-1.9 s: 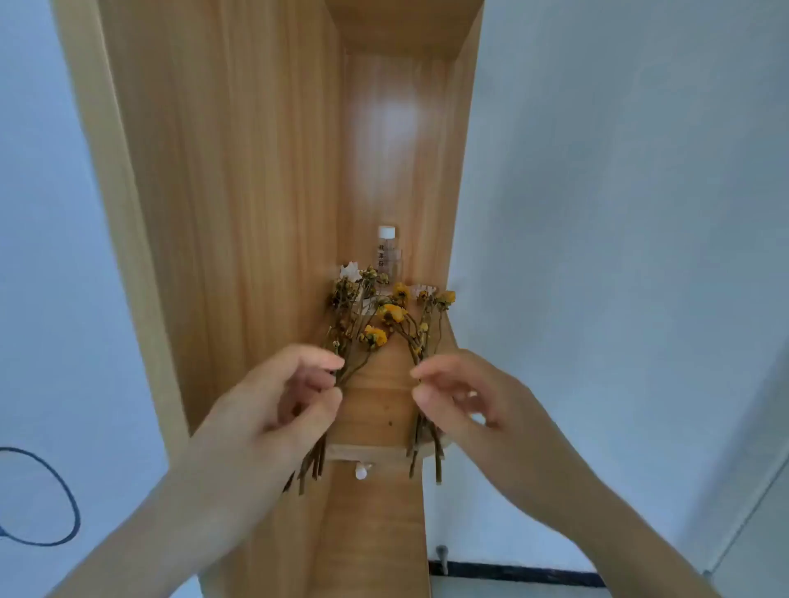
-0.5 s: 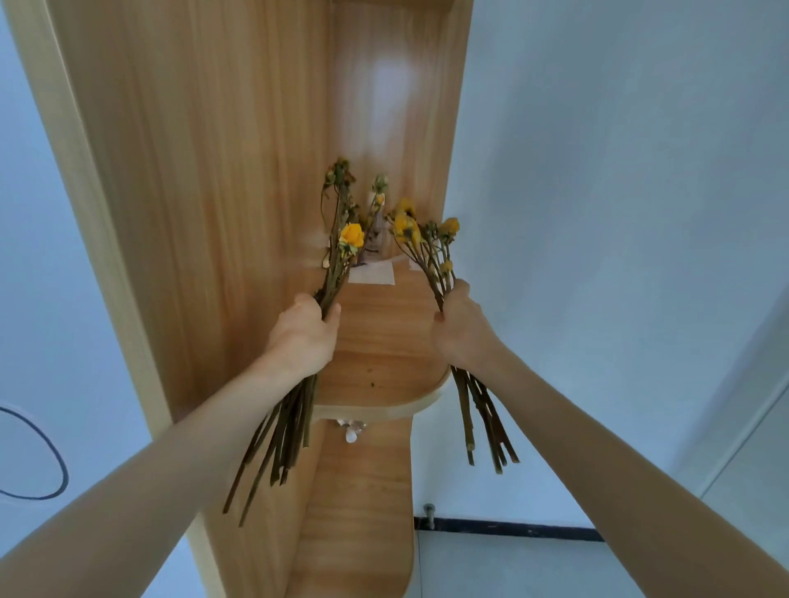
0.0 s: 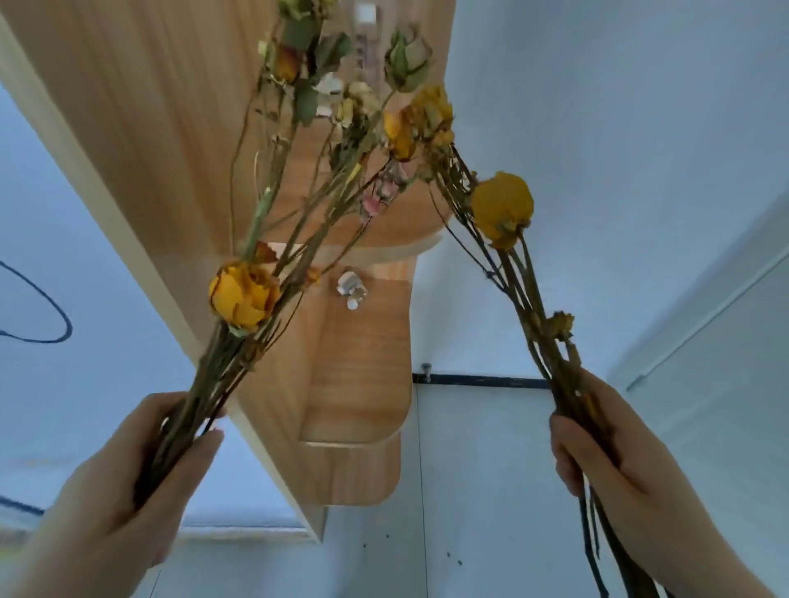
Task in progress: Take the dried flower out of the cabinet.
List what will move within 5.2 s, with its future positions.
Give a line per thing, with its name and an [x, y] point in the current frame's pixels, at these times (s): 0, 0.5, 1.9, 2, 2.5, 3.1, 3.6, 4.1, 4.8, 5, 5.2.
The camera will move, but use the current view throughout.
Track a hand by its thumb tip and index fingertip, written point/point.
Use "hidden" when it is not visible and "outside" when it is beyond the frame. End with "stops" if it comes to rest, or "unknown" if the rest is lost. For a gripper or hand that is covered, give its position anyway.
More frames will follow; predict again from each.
bunch of dried roses with mixed buds: [289, 338] [277, 522] outside outside outside hidden hidden hidden hidden hidden hidden
bunch of dried yellow roses: [542, 339] [495, 528] outside outside hidden hidden hidden hidden hidden hidden hidden
right hand: [565, 429]/[535, 372] outside/[496, 563] outside outside unknown

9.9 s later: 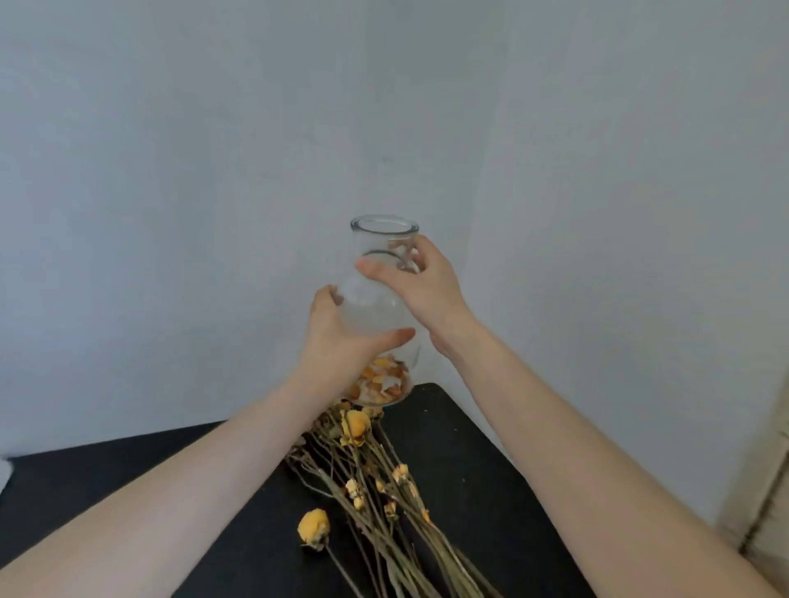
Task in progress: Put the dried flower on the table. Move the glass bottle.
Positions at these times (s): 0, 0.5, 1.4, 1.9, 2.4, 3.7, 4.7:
glass bottle with dried petals: [378, 314] [109, 594] outside outside stops
leafy branched dried rose stem: hidden hidden hidden hidden hidden [359, 506] [342, 486]
left hand: [411, 326]/[340, 281] outside/[85, 537] outside outside [371, 539]/[368, 570] [364, 491]/[357, 520] [348, 449]/[353, 485]
right hand: [355, 260]/[380, 246] [28, 535]/[98, 460] outside/[65, 502] [362, 464]/[372, 455] [379, 517]/[384, 510] [400, 455]/[407, 471] [399, 431]/[404, 449]

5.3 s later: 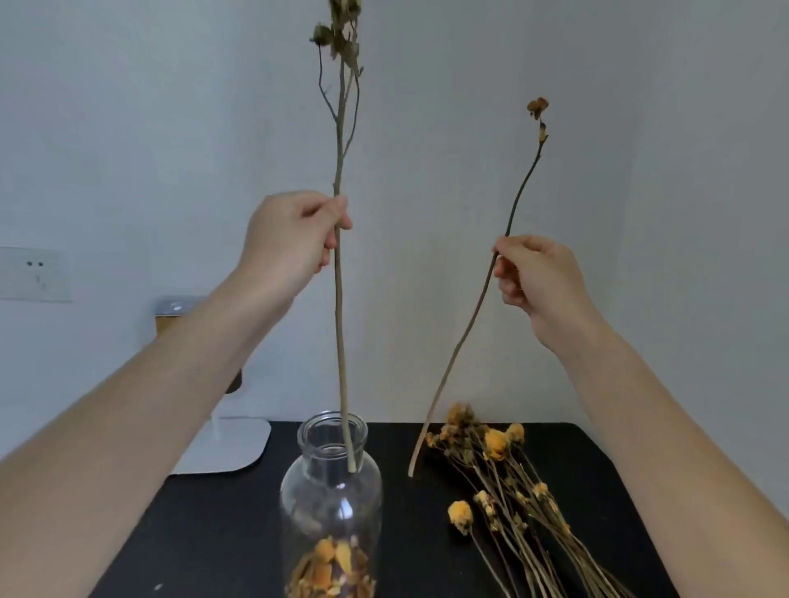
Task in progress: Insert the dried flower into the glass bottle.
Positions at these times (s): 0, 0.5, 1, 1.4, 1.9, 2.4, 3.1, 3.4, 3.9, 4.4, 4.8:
leafy branched dried rose stem: [338, 216] [262, 224] [295, 369] [308, 373] stops
crooked dried stem with small orange bloom: [486, 284] [427, 238] [399, 295] [376, 343] [361, 378] [356, 391] [366, 390] stops
dried rose with large yellow bloom: [496, 573] [496, 573] [496, 573] [496, 573] [496, 573] [496, 573] [496, 573] outside [500, 589] [470, 537] [233, 326]
dried stem with dark red bud: hidden hidden hidden hidden hidden hidden hidden hidden [524, 523] [509, 406] [471, 363]
left hand: [340, 192]/[353, 225] [263, 215]/[282, 242] [307, 368]/[310, 360] [343, 476]/[335, 423] [352, 475]/[341, 423] [342, 490]/[320, 410] [498, 547]/[478, 574] [480, 544]/[469, 563] [462, 492]/[471, 526] [441, 433]/[441, 460] [174, 223]/[185, 268]
right hand: [496, 246]/[495, 254] [443, 218]/[441, 224] [414, 265]/[410, 275] [383, 328]/[380, 337] [355, 377]/[352, 384] [355, 377]/[353, 381] [523, 513]/[527, 521] [496, 518]/[514, 528] [518, 509]/[523, 527] [507, 415]/[501, 423] [465, 377]/[460, 381]

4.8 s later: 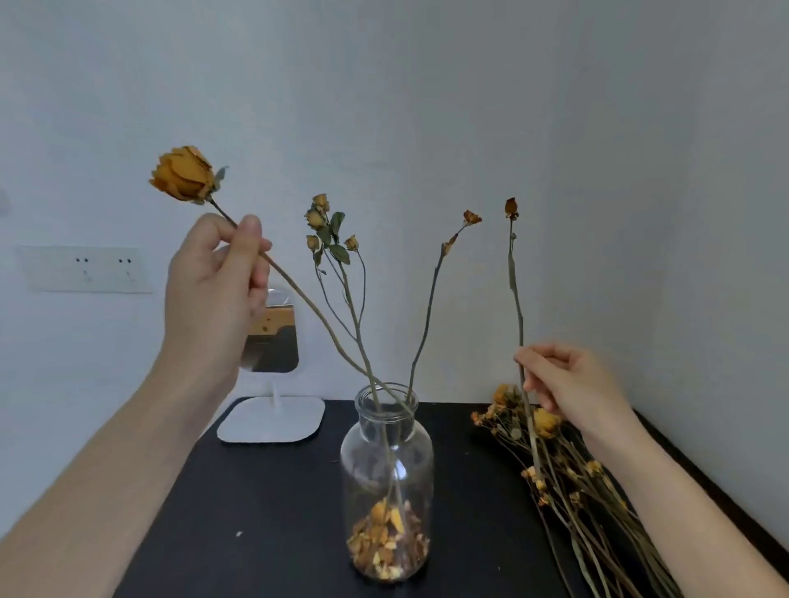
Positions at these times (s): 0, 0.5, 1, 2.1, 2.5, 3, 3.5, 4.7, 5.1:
dried rose with large yellow bloom: [302, 296] [340, 346] [382, 431] [387, 418] stops
dried stem with dark red bud: [520, 339] [505, 337] [523, 287] [448, 344] [424, 375] [413, 390] [406, 407] stops
thin dried stem with pinkish bloom: hidden hidden hidden hidden hidden hidden [554, 575] [507, 555] [480, 456]
long dried rose with pale bloom: hidden hidden hidden hidden hidden hidden hidden [594, 521] [574, 453]
left hand: [249, 208]/[260, 247] [318, 259]/[317, 290] [376, 370]/[366, 358] [418, 426]/[404, 385] [416, 424]/[403, 382] [417, 425]/[404, 382] [486, 556]/[480, 540] [508, 492]/[500, 514] [499, 404]/[501, 420]
right hand: [515, 350]/[510, 355] [499, 350]/[494, 357] [501, 320]/[491, 326] [409, 360]/[410, 364] [404, 375]/[405, 378] [407, 368]/[412, 383] [517, 393]/[515, 392] [574, 491]/[577, 506] [557, 409]/[555, 422]

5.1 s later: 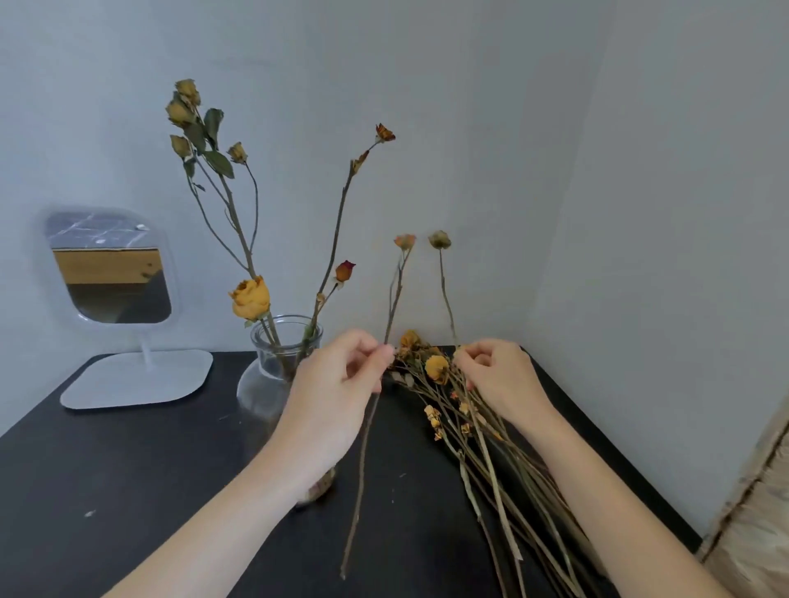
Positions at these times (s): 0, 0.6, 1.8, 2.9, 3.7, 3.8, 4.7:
thin dried stem with pinkish bloom: [374, 401] [65, 89] [192, 339] stops
long dried rose with pale bloom: [466, 388] [408, 321] [416, 288] [422, 158] [306, 250] [298, 260] [289, 300]
left hand: [393, 346]/[394, 362] [84, 77]/[131, 101] [260, 351]/[202, 299] [292, 374]/[275, 341] [293, 365]/[262, 329] [294, 364]/[264, 329] [280, 367]/[248, 321]
right hand: [453, 348]/[451, 361] [398, 302]/[394, 303] [412, 276]/[407, 276] [407, 171]/[389, 179] [287, 281]/[285, 290] [280, 294]/[279, 303] [274, 298]/[274, 299]

